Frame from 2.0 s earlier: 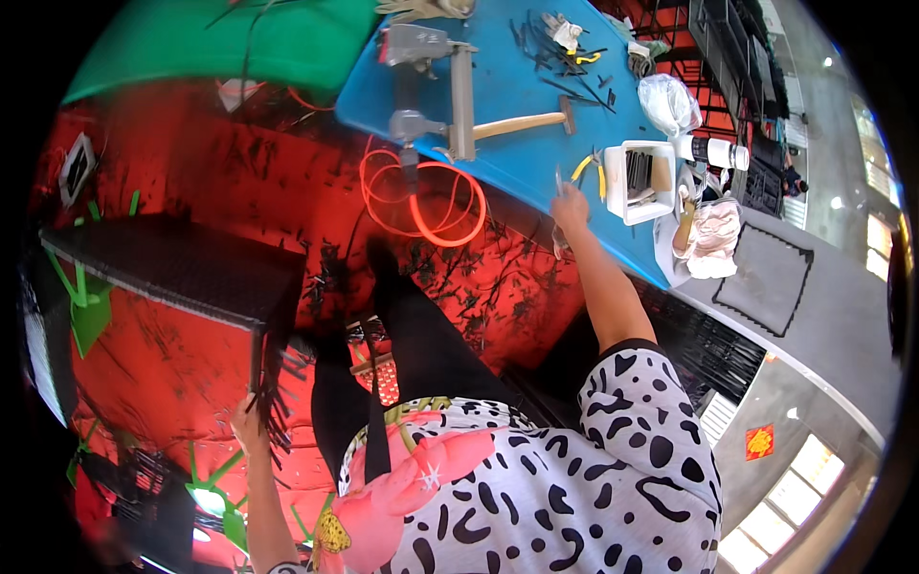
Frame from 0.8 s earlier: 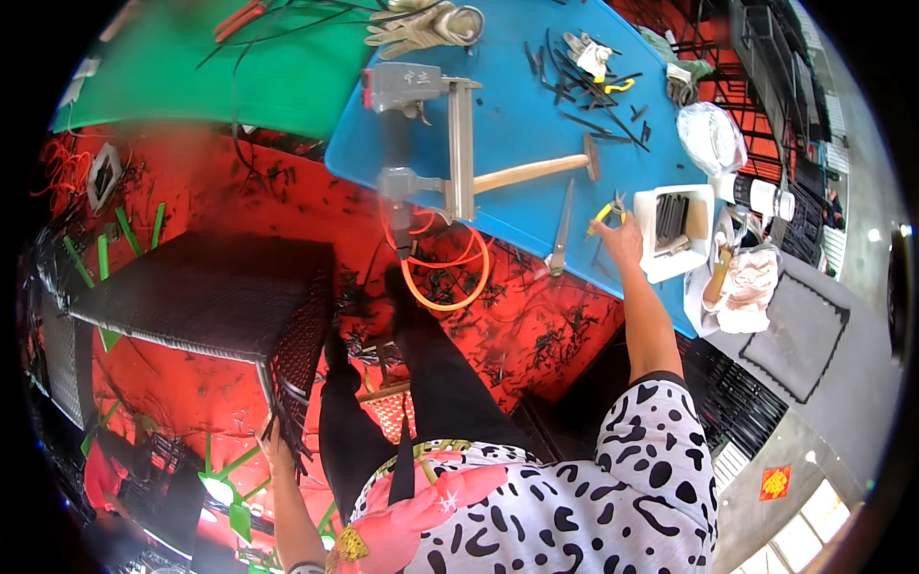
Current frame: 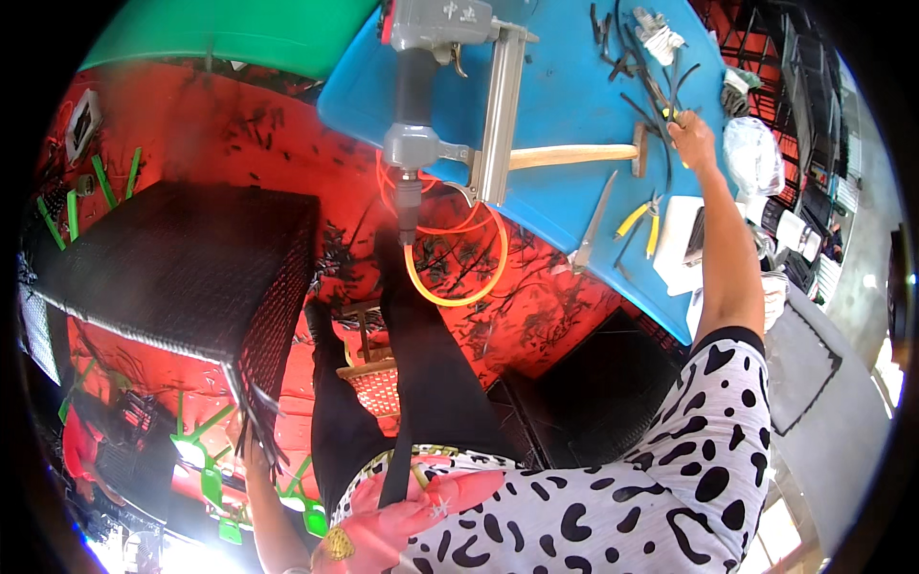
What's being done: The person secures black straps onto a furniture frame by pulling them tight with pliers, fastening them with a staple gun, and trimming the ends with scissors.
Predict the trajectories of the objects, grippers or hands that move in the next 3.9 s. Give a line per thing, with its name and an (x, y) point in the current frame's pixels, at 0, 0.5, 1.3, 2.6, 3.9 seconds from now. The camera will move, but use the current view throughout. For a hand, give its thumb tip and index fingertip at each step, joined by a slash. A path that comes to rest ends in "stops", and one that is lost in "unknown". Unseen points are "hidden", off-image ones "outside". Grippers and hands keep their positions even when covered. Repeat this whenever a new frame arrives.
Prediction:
black woven furniture frame: (194, 280) (221, 305) (262, 314) (271, 330) (282, 327)
yellow and black needle-nose pliers: (668, 113) outside (178, 565) (182, 555) (206, 559)
left hand: (243, 407)/(255, 410) (271, 388)/(274, 382) (300, 351)/(315, 353) (301, 359)/(313, 364) (308, 361)/(310, 361)
right hand: (671, 125)/(678, 117) (642, 270)/(621, 236) (329, 447)/(308, 406) (324, 417)/(336, 414) (351, 418)/(354, 406)

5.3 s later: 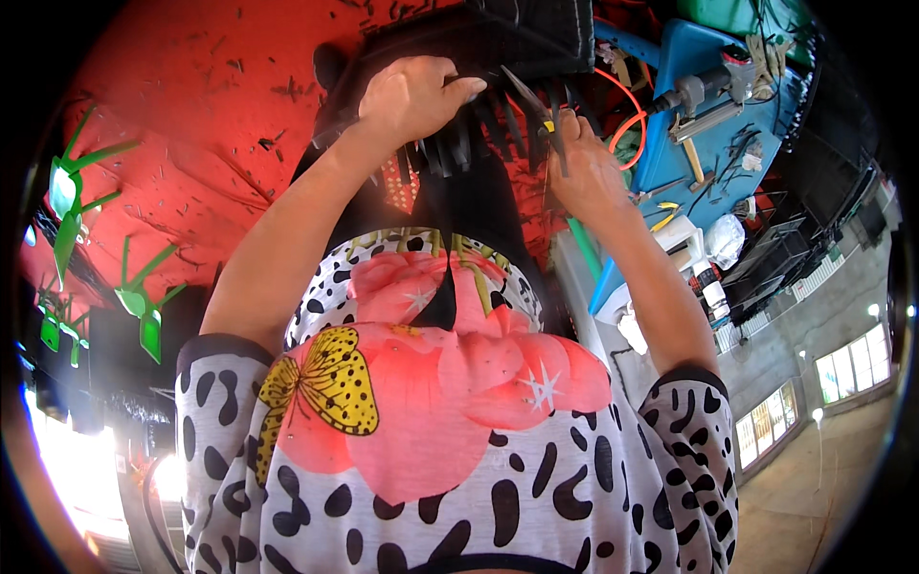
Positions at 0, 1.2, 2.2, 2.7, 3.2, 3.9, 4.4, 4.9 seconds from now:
yellow and black needle-nose pliers: (547, 126) (559, 144) (508, 291) (658, 134) (575, 97) (559, 95) (545, 105) (545, 116)
left hand: (479, 81)/(444, 85) (478, 79)/(460, 72) (480, 78)/(460, 74) (475, 77)/(456, 72) (476, 77)/(461, 74) (486, 76)/(464, 77) (477, 70)/(449, 71) (479, 71)/(451, 75)
right hand: (557, 146)/(563, 112) (554, 174)/(543, 154) (565, 319)/(500, 293) (628, 218)/(595, 99) (606, 139)/(590, 75) (596, 106)/(582, 73) (571, 145)/(574, 119) (563, 158)/(564, 111)

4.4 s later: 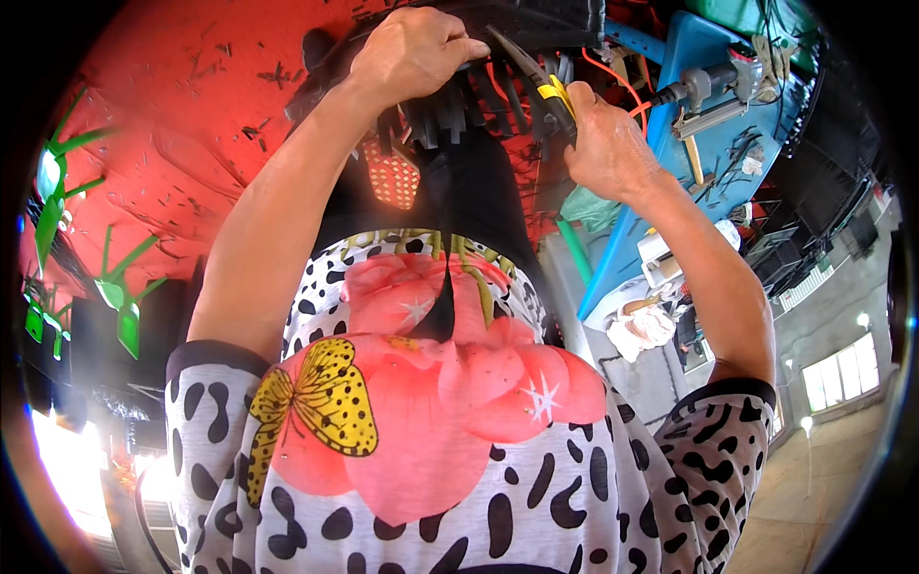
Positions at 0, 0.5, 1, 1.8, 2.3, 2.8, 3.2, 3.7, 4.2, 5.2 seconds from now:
black woven furniture frame: (495, 17) (490, 19) (500, 18) (505, 19) (500, 17) (504, 21) (510, 23) (516, 30) (510, 13) outside
yellow and black needle-nose pliers: (551, 90) (550, 101) (565, 105) (560, 91) (554, 93) (570, 102) (576, 113) (582, 123) (627, 203) (729, 147)
left hand: (482, 46)/(450, 48) (483, 47)/(452, 51) (494, 50)/(462, 50) (496, 53)/(465, 56) (498, 57)/(467, 56) (508, 56)/(478, 57) (521, 58)/(489, 63) (516, 76)/(482, 71) (483, 50)/(466, 46) (368, 33)/(362, 37)
right hand: (578, 134)/(582, 106) (569, 147)/(571, 98) (584, 152)/(581, 108) (582, 141)/(596, 83) (577, 136)/(575, 73) (593, 144)/(593, 97) (593, 167)/(585, 133) (587, 196)/(566, 148) (599, 243)/(613, 189) (675, 106)/(685, 91)

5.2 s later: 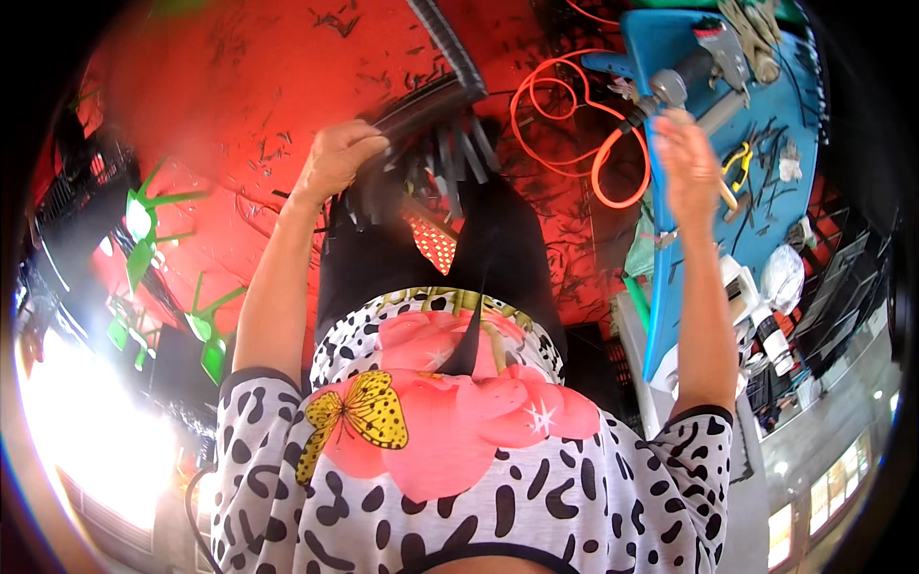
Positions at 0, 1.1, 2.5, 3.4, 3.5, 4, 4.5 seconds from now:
black woven furniture frame: (424, 79) (481, 91) (457, 97) (463, 97) (465, 90) (452, 90) (434, 97)
grey pneumatic staple gun with orange hose: (701, 79) (701, 79) (701, 79) (701, 79) (701, 79) (724, 98) (703, 113)
left hand: (381, 138)/(379, 140) (482, 150)/(471, 147) (446, 143)/(441, 135) (436, 147)/(429, 141) (432, 149)/(425, 145) (430, 154)/(417, 156) (442, 155)/(425, 160)
right hand: (657, 137)/(665, 117) (547, 126)/(537, 118) unknown

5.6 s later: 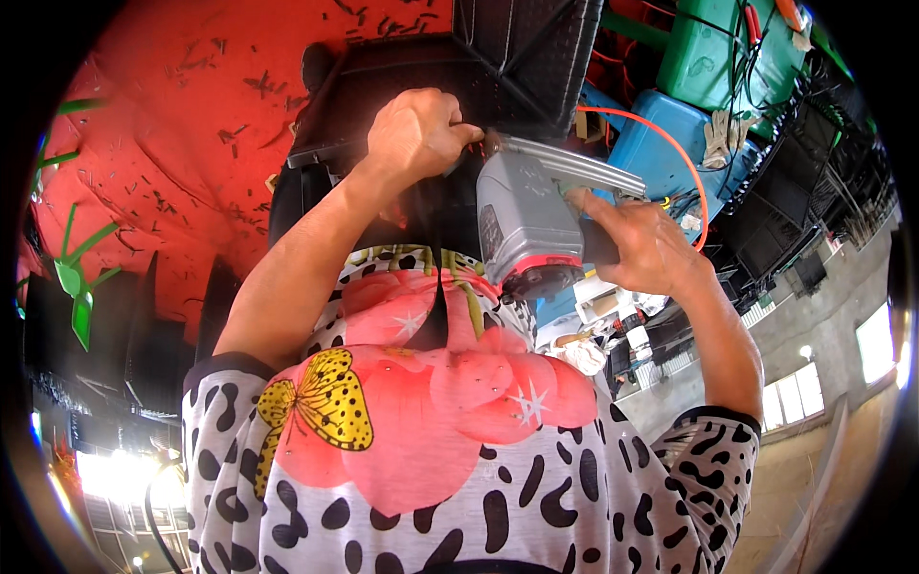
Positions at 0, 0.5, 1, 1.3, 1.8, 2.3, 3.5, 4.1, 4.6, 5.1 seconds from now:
black woven furniture frame: (474, 69) (478, 72) (472, 73) (476, 66) (472, 68) (471, 71) outside outside (390, 51) (446, 76)
grey pneumatic staple gun with orange hose: (553, 208) (557, 209) (555, 208) (649, 210) (685, 178) (663, 169) (670, 149) stops
wooden-handled hammer: (645, 215) (645, 215) (645, 215) (645, 215) (645, 215) (645, 215) (647, 215) (624, 226) (685, 250) (615, 115)
left hand: (472, 131)/(447, 125) (477, 131)/(457, 124) (478, 121)/(457, 117) (460, 117)/(440, 111) (431, 113)/(431, 95) (438, 120)/(443, 101) (336, 106)/(334, 99) (241, 89)/(214, 97) (332, 109)/(301, 110) (433, 140)/(399, 130)
right hand: (611, 260)/(575, 187) (618, 259)/(582, 188) (609, 252)/(584, 188) (619, 247)/(637, 210) (662, 173)/(674, 177) (636, 163)/(654, 168) (633, 193)/(630, 198) (614, 204)/(603, 210) (645, 273)/(656, 251) (614, 243)/(620, 177)

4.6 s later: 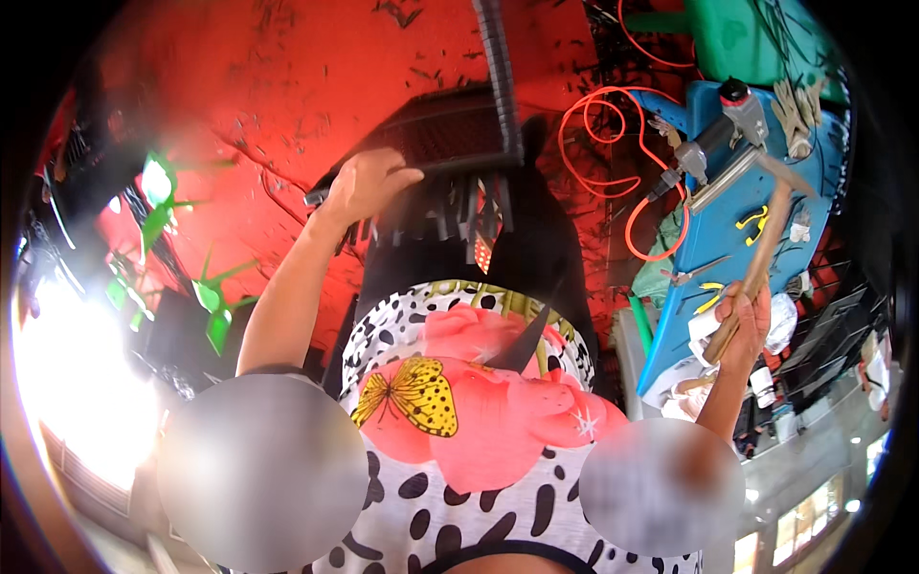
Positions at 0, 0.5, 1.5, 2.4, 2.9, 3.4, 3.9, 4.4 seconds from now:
black woven furniture frame: (452, 115) (501, 127) (510, 137) outside (490, 88) (536, 109) (554, 115) (541, 120)
wooden-handled hammer: (761, 251) (445, 111) (528, 138) (767, 221) (736, 192) stops
long metal scissors: (695, 271) (695, 271) (695, 271) (695, 271) (711, 276) (618, 171) (630, 180) (617, 185)
left hand: (416, 170)/(394, 173) (503, 184)/(476, 180) (524, 189)/(498, 179) (407, 108)/(389, 127) (441, 135)/(426, 146) (536, 144)/(502, 152) (555, 150)/(522, 153) (526, 147)/(498, 148)
right hand: (740, 292)/(751, 265) (657, 249)/(653, 181) (675, 283)/(668, 230) (719, 221)/(732, 222) (696, 277)/(698, 275) (665, 209)/(659, 175) (672, 222)/(667, 187) (649, 223)/(643, 188)

